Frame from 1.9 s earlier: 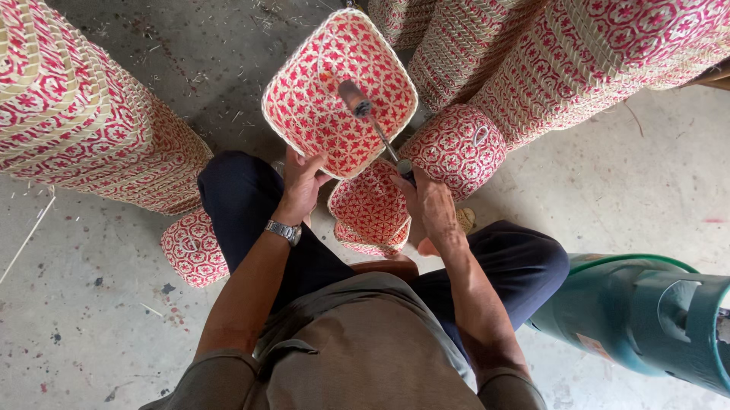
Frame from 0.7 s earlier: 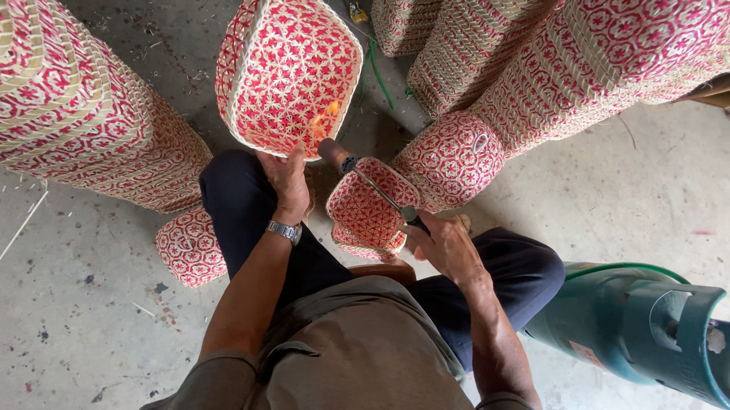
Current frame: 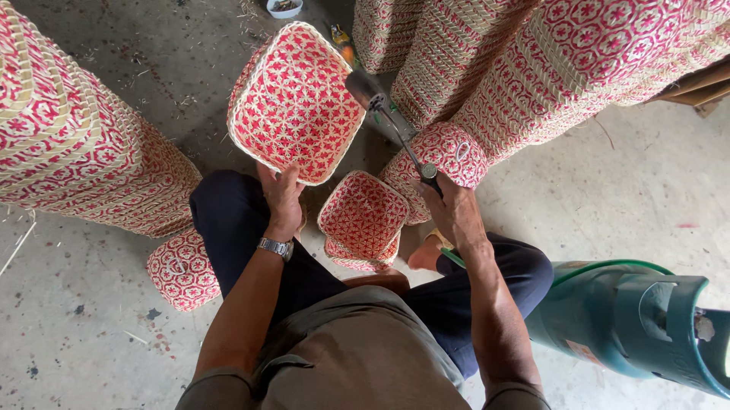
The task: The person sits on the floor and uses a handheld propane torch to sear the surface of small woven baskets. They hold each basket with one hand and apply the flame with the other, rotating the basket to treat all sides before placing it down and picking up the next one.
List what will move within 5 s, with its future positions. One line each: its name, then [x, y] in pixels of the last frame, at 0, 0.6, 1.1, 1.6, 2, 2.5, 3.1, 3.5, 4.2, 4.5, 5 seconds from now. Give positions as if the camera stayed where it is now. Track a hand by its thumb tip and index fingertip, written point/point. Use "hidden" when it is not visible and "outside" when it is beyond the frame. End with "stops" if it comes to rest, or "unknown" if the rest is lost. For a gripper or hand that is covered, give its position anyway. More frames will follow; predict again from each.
handheld propane torch: [401, 139] [413, 132] [395, 143] [408, 140] [376, 157] [450, 120] [466, 122] [468, 129] [466, 165] [468, 181] [459, 177]
red and cream woven basket with loop: [298, 102] [315, 113] [333, 128] [334, 134] [351, 145] [357, 140] [367, 163] [318, 166] [149, 288] [170, 278] [179, 258]
left hand: [294, 166]/[268, 145] [300, 165]/[278, 147] [306, 167]/[304, 158] [305, 166]/[293, 150] [314, 167]/[313, 156] [319, 168]/[313, 160] [310, 183]/[333, 167] [250, 152]/[261, 145] [88, 285]/[92, 292] [160, 267]/[154, 272] [181, 252]/[182, 252]
right hand: [418, 186]/[430, 186] [425, 178]/[437, 185] [407, 185]/[419, 189] [422, 187]/[431, 189] [394, 197]/[405, 200] [427, 174]/[446, 194] [439, 184]/[446, 198] [439, 183]/[439, 195] [441, 191]/[446, 200] [439, 191]/[447, 194] [435, 198]/[440, 195]

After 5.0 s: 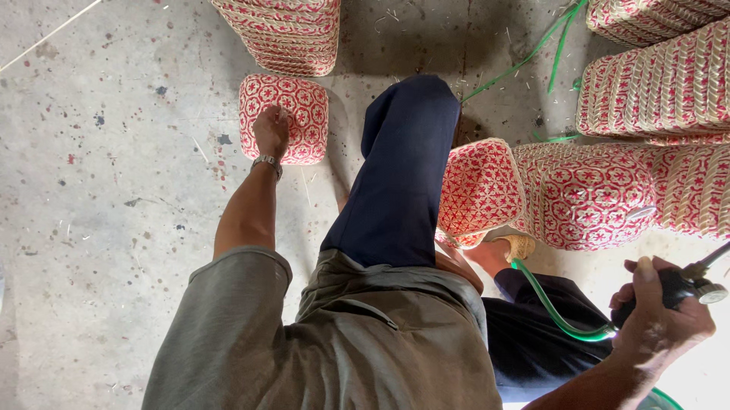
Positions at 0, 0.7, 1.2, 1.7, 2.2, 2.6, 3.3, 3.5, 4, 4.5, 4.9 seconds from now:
handheld propane torch: [703, 266] [718, 219] [678, 212] [679, 234] [675, 235] [643, 214] [580, 164] [558, 168] [603, 173] [621, 178] [641, 174]
red and cream woven basket with loop: [283, 118] [268, 123] stops
red and cream woven basket with loop: [479, 188] [479, 188] [479, 188] [454, 179] [451, 185] [484, 139] [520, 114] [517, 113] [503, 105] [508, 106] [501, 97]
left hand: [284, 112]/[284, 112] [294, 137]/[258, 94] [491, 147]/[498, 114] [434, 168]/[420, 131] [407, 178]/[410, 166] [439, 139]/[436, 128] [470, 136]/[468, 131] [467, 137]/[466, 127] [448, 123]/[454, 96] [450, 124]/[457, 99] [436, 113]/[440, 83]
right hand: [646, 264]/[647, 262] [617, 249]/[627, 248] [602, 245]/[608, 244] [609, 262]/[613, 261] [606, 266]/[611, 262] [593, 258]/[595, 259] [551, 216]/[558, 204] [549, 222]/[556, 210] [592, 236]/[604, 224] [599, 228]/[601, 229] [624, 233]/[615, 241]

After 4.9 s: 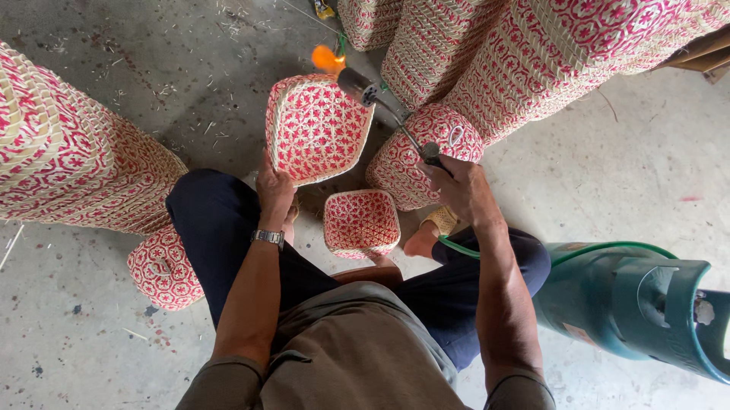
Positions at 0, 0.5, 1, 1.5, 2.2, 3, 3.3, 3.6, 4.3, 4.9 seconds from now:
handheld propane torch: [401, 125] [422, 138] [383, 148] [427, 136] [411, 149] [434, 117] [452, 104] [462, 97] [451, 113] [402, 143]
red and cream woven basket with loop: [319, 129] [310, 123] [311, 120] [307, 119] [290, 103] [331, 117] [365, 125] [391, 161] [359, 154] [333, 135]
left hand: [281, 172]/[267, 150] [266, 166]/[252, 141] [264, 166]/[257, 136] [278, 158]/[272, 148] [279, 159]/[279, 149] [349, 186]/[355, 183] [379, 205]/[385, 198] [301, 190]/[300, 181] [310, 175]/[320, 168] [301, 171]/[297, 157]
right hand: [425, 170]/[432, 178] [447, 175]/[450, 187] [425, 190]/[425, 192] [445, 175]/[452, 186] [432, 191]/[437, 193] [400, 164]/[409, 174] [415, 155]/[422, 167] [449, 155]/[460, 160] [447, 169]/[458, 166] [414, 193]/[426, 184]

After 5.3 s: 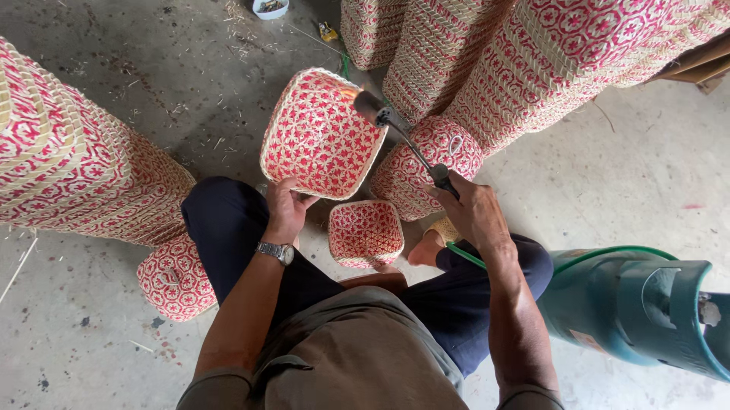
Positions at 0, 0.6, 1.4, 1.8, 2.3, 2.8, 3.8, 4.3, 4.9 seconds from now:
handheld propane torch: [412, 146] [418, 149] [394, 170] [401, 149] [388, 153] [366, 173] [403, 140] [389, 145] [443, 148]
red and cream woven basket with loop: [324, 133] [303, 112] [294, 99] [318, 109] [335, 109] [355, 119] [347, 129] [353, 130] [332, 133]
left hand: [295, 178]/[290, 160] [286, 165]/[290, 159] [282, 159]/[279, 147] [298, 168]/[294, 154] [304, 165]/[301, 152] [319, 169]/[321, 161] [308, 160]/[311, 158] [307, 151]/[307, 149] [287, 139]/[281, 137]
right hand: [431, 191]/[441, 178] [437, 196]/[444, 185] [421, 211]/[424, 194] [413, 191]/[424, 185] [405, 199]/[411, 184] [394, 209]/[395, 192] [411, 190]/[422, 184] [405, 190]/[417, 176] [453, 196]/[457, 210]

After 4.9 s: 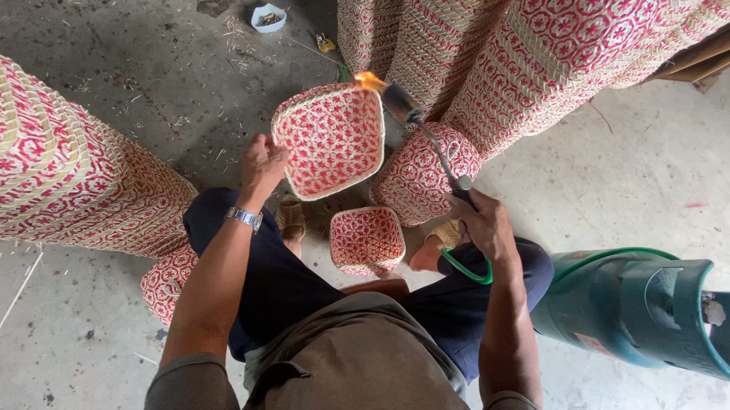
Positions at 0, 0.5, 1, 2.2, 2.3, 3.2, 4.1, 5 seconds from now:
handheld propane torch: [438, 151] [428, 172] [424, 169] [435, 154] [444, 151] [423, 161] [400, 176] [405, 180]
red and cream woven basket with loop: [328, 140] [309, 130] [305, 104] [288, 107] [284, 102] [268, 70] [291, 88] [277, 80]
left hand: [284, 147]/[279, 145] [294, 81]/[299, 63] [294, 94]/[275, 61] [211, 95]/[216, 87] [201, 95]/[210, 88] [202, 108]/[221, 89] [251, 110]/[260, 100] [208, 103]/[219, 96]
right hand: [449, 199]/[455, 212] [450, 216]/[453, 229] [440, 211]/[445, 220] [466, 195]/[471, 208] [470, 192]/[472, 205] [451, 208]/[447, 211] [424, 215]/[424, 204] [439, 214]/[445, 223]

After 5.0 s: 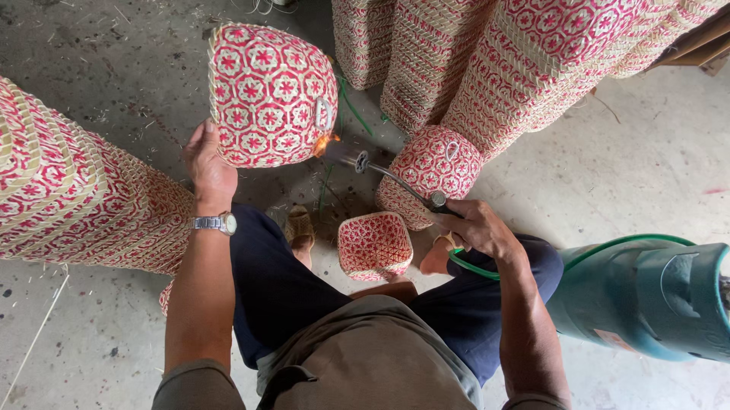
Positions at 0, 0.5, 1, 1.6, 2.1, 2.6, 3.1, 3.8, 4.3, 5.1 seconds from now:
handheld propane torch: [401, 183] [432, 147] [389, 169] [432, 132] [450, 132] [416, 135] [490, 177] [475, 176] [462, 186] [419, 128]
red and cream woven basket with loop: [273, 96] [291, 125] [307, 120] [302, 127] [194, 130] [122, 321] [176, 300] [176, 294] [167, 291] [192, 282]
left hand: [208, 123]/[219, 115] [237, 132]/[246, 127] [261, 131]/[272, 130] [244, 129]/[251, 124] [109, 152]/[106, 134] [53, 384]/[39, 367] [141, 347]/[141, 332] [166, 303]/[140, 316] [144, 285]/[138, 285] [175, 281]/[174, 286]
right hand: [437, 214]/[445, 224] [457, 181]/[464, 200] [430, 205]/[434, 209] [464, 174]/[471, 192] [473, 180]/[473, 197] [442, 188]/[448, 205] [479, 161]/[482, 181] [458, 161]/[458, 148] [443, 171]/[449, 154] [439, 180]/[442, 184]

